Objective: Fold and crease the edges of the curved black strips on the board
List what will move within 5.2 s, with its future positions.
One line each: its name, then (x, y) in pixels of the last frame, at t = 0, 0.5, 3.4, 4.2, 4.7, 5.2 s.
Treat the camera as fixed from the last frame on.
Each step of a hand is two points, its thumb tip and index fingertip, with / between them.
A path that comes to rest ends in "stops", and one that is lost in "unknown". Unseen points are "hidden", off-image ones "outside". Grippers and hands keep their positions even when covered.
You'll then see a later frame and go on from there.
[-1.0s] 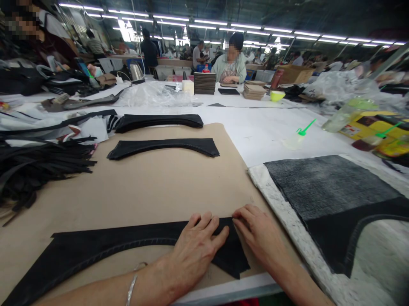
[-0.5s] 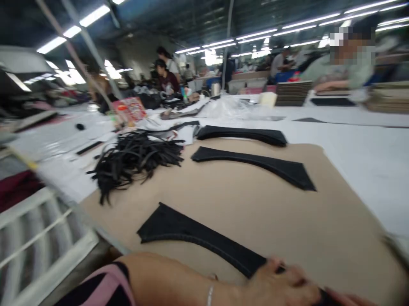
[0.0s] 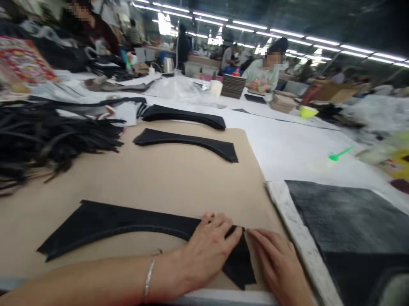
curved black fabric panel: (148, 220) (153, 219) (209, 146) (201, 144) (194, 142) (187, 140)
left hand: (236, 239)/(245, 229) (237, 242)/(248, 236) (142, 137)/(143, 136) (156, 129)/(161, 124) (205, 147)/(204, 146) (215, 148)/(220, 145)
right hand: (267, 249)/(254, 235) (273, 253)/(252, 234) (247, 153)/(245, 155) (238, 143)/(238, 140) unknown

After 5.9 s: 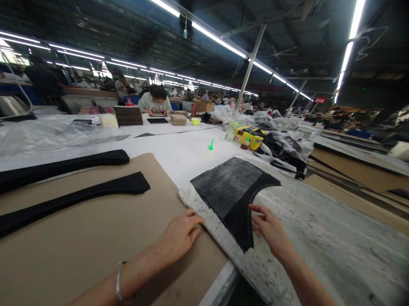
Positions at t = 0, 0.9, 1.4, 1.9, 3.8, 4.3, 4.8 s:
curved black fabric panel: (248, 198) (256, 193) (277, 183) (332, 156) hidden hidden hidden
left hand: (196, 229)/(207, 227) (240, 249)/(243, 238) (236, 234)/(236, 229) (232, 219)/(235, 229) unknown
right hand: (254, 215)/(248, 207) (258, 200)/(256, 203) unknown

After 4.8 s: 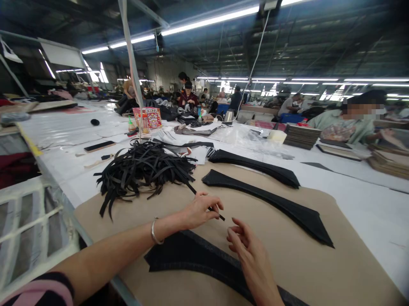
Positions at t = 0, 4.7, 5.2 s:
curved black fabric panel: (224, 267) (230, 275) (234, 268)
thin black strip: (204, 202) (223, 258) (240, 264)
right hand: (233, 230)/(231, 225) outside outside

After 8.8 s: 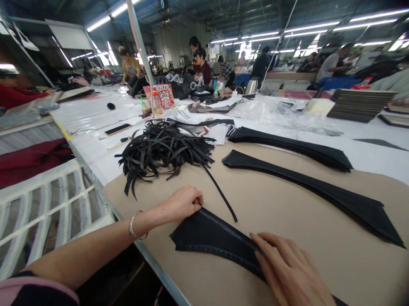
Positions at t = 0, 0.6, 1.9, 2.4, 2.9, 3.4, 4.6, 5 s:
curved black fabric panel: (256, 258) (264, 260) (286, 278) (293, 287) (289, 285) (292, 287) (283, 281) (293, 289)
left hand: (196, 207)/(200, 209) (197, 206)/(203, 211) (204, 224)/(217, 224) (207, 228)/(223, 228) (215, 236)/(234, 237) (193, 218)/(207, 221) (240, 256)/(262, 258) (252, 263)/(275, 266)

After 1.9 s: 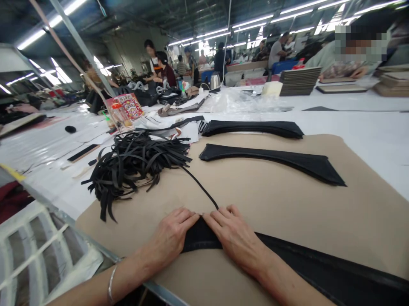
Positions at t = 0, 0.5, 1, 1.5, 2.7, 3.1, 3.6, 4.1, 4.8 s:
curved black fabric panel: (265, 245) (273, 251) (271, 250) (276, 252) (267, 250) (275, 253) (287, 259) (297, 262) (309, 269)
left hand: (189, 223)/(202, 219) (192, 226)/(208, 221) (201, 230)/(219, 226) (176, 222)/(192, 219) (225, 241)/(246, 235) (237, 243)/(256, 238) (244, 246)/(271, 243) (263, 251)/(290, 250) (292, 261)/(314, 268)
right hand: (212, 225)/(206, 223) (243, 237)/(232, 233) (243, 239)/(232, 231) (242, 240)/(234, 233) (287, 254)/(282, 254) (294, 258)/(288, 255) (317, 268)/(306, 261) (343, 275)/(328, 269) (398, 297)/(374, 287)

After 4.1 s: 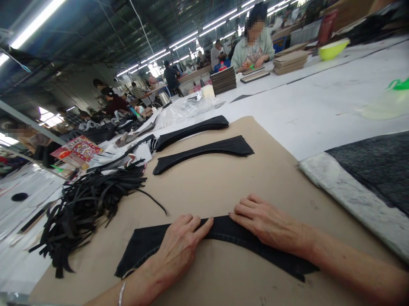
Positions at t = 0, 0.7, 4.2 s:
curved black fabric panel: (214, 227) (220, 228) (197, 149)
left hand: (194, 231)/(213, 220) (210, 228)/(229, 225) (223, 181)/(229, 168)
right hand: (240, 221)/(234, 222) (265, 219)/(257, 219) outside

